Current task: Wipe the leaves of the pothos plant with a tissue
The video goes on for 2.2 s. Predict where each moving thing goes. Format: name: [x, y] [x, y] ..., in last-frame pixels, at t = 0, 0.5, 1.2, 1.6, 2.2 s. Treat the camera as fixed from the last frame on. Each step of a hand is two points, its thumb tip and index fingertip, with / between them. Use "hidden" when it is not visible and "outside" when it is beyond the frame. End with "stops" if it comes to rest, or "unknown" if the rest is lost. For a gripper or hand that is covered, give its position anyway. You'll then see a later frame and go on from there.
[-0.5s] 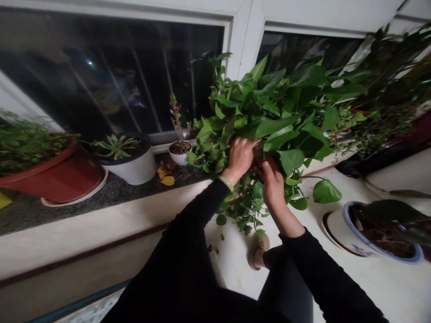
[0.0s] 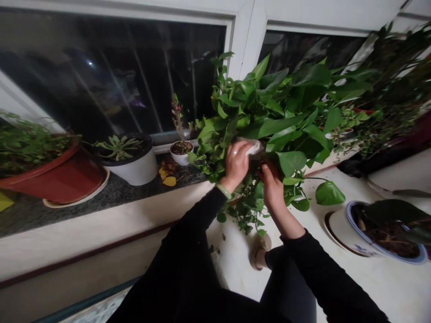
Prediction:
white tissue: [252, 147] [244, 148] [242, 147] [241, 147] [242, 190]
left hand: [242, 152]/[250, 147] [239, 153]/[247, 148] [241, 159]/[247, 158] [241, 160]/[248, 151] [247, 208]/[251, 197]
right hand: [264, 165]/[260, 159] [263, 173]/[259, 173] [260, 184]/[257, 180] [258, 187]/[255, 183] [247, 197]/[245, 192]

